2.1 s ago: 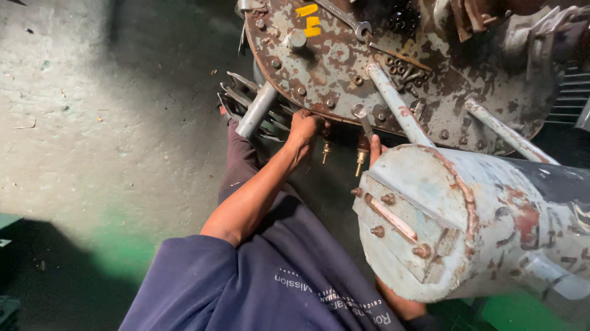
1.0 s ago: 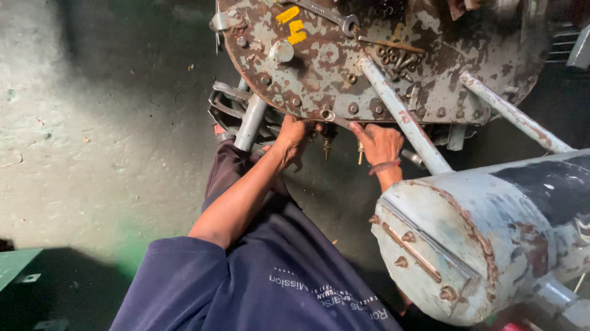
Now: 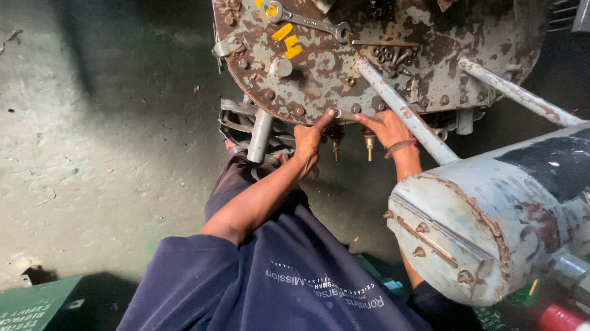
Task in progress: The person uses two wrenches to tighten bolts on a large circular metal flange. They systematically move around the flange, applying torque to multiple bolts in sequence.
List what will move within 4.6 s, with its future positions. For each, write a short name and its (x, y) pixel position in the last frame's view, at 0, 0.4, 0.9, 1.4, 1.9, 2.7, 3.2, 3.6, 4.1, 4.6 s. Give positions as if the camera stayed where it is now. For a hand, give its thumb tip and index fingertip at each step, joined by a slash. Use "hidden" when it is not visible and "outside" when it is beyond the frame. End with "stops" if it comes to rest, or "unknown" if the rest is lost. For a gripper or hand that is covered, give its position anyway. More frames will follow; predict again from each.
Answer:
long silver ring wrench: (383, 124) (347, 149) (340, 140) (414, 138) (362, 112) (362, 113) (348, 120) (353, 117) (340, 135) (328, 142)
steel open-ended wrench: (313, 161) (312, 161) (304, 158) (303, 151) (298, 154) (302, 148) (306, 152) stops
left hand: (332, 113)/(328, 115) (328, 111)/(324, 112) (314, 109)/(316, 115) (313, 109)/(310, 108) (309, 104)/(307, 112) (311, 102)/(308, 114) (317, 104)/(314, 113) (319, 103)/(315, 113) (319, 102)/(314, 111) (321, 102)/(314, 102)
right hand: (360, 118)/(376, 130) (346, 139)/(347, 159) (329, 130)/(338, 145) (459, 224)/(416, 210) (337, 121)/(334, 134) (335, 115)/(339, 129) (333, 116)/(338, 125) (329, 118)/(345, 133) (333, 119)/(335, 136) (335, 126)/(333, 136)

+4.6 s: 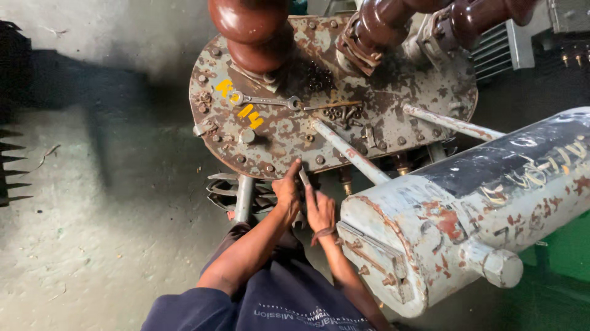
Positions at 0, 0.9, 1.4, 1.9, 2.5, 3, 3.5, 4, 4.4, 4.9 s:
long silver ring wrench: (311, 195) (307, 194) (320, 190) (344, 168) (313, 197) (315, 193) (338, 181) (344, 167) (345, 158) (348, 155)
steel open-ended wrench: (294, 208) (294, 208) (296, 209) (301, 209) (301, 210) (299, 209) (297, 210) (301, 206) (304, 200) (305, 199)
left hand: (296, 160)/(292, 162) (295, 161)/(292, 164) (297, 162)/(297, 164) (304, 161)/(300, 167) (302, 163)/(295, 163) (298, 159)/(299, 162) (301, 162)/(289, 157) (302, 160)/(300, 162) (306, 153)/(305, 157) (308, 152)/(304, 156)
right hand: (313, 179)/(316, 189) (310, 180)/(313, 187) (308, 176)/(320, 191) (320, 173)/(333, 183) (313, 179)/(316, 184) (313, 185)/(318, 192) (317, 189)/(327, 203) (324, 172)/(333, 182) (329, 159)/(342, 170) (329, 155)/(345, 165)

